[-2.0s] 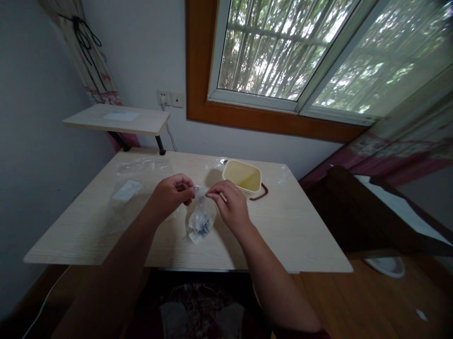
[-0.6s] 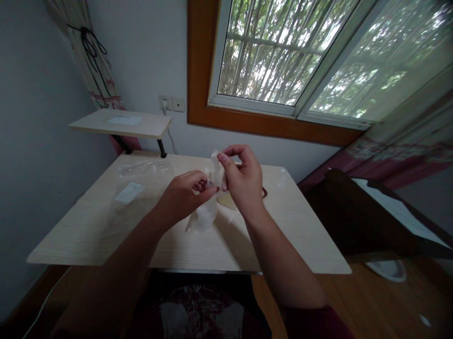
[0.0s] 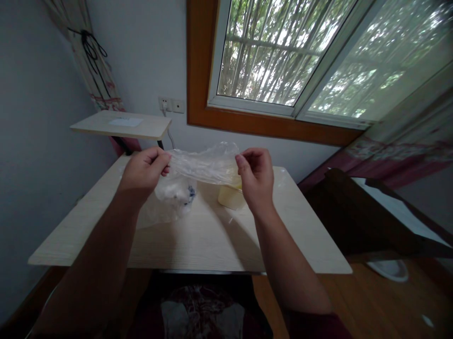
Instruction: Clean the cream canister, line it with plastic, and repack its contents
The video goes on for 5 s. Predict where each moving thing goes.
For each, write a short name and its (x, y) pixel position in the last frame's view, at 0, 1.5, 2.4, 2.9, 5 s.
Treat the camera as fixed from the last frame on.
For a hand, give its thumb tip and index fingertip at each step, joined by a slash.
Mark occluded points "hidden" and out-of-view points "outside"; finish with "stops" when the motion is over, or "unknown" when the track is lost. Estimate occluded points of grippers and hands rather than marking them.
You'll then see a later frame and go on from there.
thin clear plastic bag with small white and blue items: (188, 177) (186, 180) (183, 182) (222, 165) (220, 176)
left hand: (170, 156)/(168, 168) (166, 135)/(163, 142) (160, 143)/(163, 149) (174, 129)/(178, 141) (223, 186)/(221, 181)
right hand: (237, 157)/(241, 153) (201, 199)/(207, 149) (209, 193)/(205, 173) (253, 154)/(248, 134) (232, 177)/(226, 179)

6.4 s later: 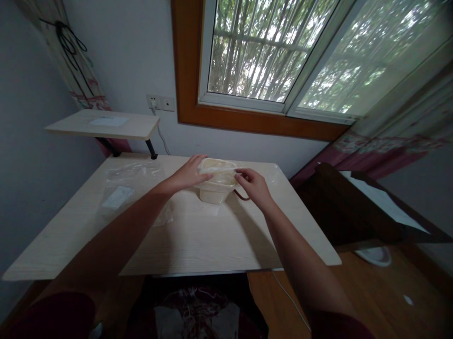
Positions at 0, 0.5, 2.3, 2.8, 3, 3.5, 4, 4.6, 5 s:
cream plastic canister: (217, 184) (214, 190) (214, 199) (212, 200) (209, 198) (208, 192) stops
brown rim ring: (243, 191) (243, 191) (243, 191) (243, 191) (243, 189) (244, 187) (233, 167) (208, 183) (208, 184)
thin clear plastic bag with small white and blue items: (217, 175) (214, 181) (211, 196) (208, 196) (207, 192) (206, 189) stops
left hand: (210, 175)/(210, 158) (203, 166)/(205, 169) (200, 217)/(200, 210) (198, 216)/(195, 212) (197, 211)/(196, 206) (201, 213)/(196, 180) (198, 215)/(181, 175) (191, 181)/(193, 166) (191, 183)/(196, 172)
right hand: (236, 176)/(234, 172) (231, 172)/(227, 171) (214, 192)/(209, 193) unknown

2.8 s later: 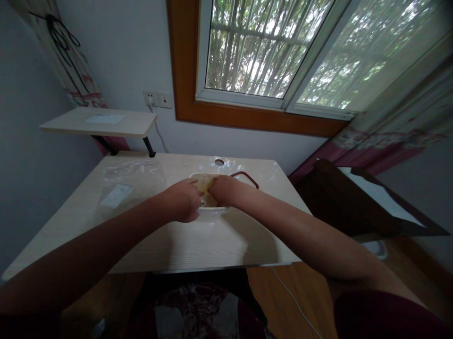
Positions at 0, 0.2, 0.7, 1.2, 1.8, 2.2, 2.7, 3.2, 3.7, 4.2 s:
cream plastic canister: (210, 197) (208, 195) (206, 189) stops
brown rim ring: (244, 181) (244, 182) (243, 184) (230, 163) (205, 179) stops
left hand: (196, 213)/(194, 209) (196, 208)/(195, 203) (200, 210)/(194, 177) (197, 212)/(179, 172) (189, 178)/(191, 163) (190, 180)/(194, 169) (191, 184)/(194, 174) (198, 182)/(196, 164) (197, 181)/(198, 165) (163, 201)/(162, 189)

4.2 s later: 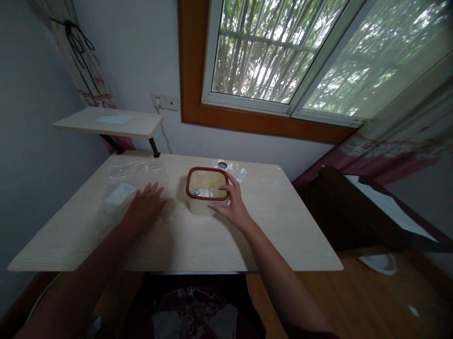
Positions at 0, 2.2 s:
cream plastic canister: (207, 191) (119, 162)
brown rim ring: (208, 184) (110, 153)
thin clear plastic bag with small white and blue items: (207, 187) (113, 158)
left hand: (165, 201)/(164, 189) (93, 155)/(89, 158)
right hand: (209, 207)/(218, 189) (193, 217)/(199, 194)

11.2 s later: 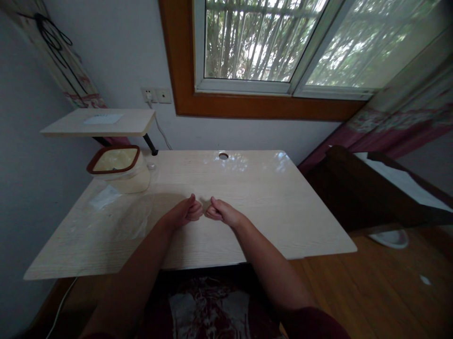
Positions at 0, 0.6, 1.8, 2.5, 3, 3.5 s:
cream plastic canister: (121, 169) (121, 169) (126, 171) (128, 166) (173, 171) (195, 173)
brown rim ring: (114, 159) (114, 159) (117, 159) (117, 155) (170, 161) (194, 167)
thin clear plastic bag with small white and blue items: (117, 163) (117, 163) (121, 163) (121, 158) (172, 163) (194, 168)
left hand: (194, 195)/(188, 211) (195, 196)/(189, 212) (127, 174)/(125, 170) (128, 171)/(124, 170) (180, 176)/(177, 175) (207, 183)/(202, 180)
right hand: (212, 197)/(220, 217) (211, 199)/(220, 218) (222, 187)/(220, 189) (221, 187)/(219, 189) (225, 185)/(222, 188) (230, 183)/(227, 184)

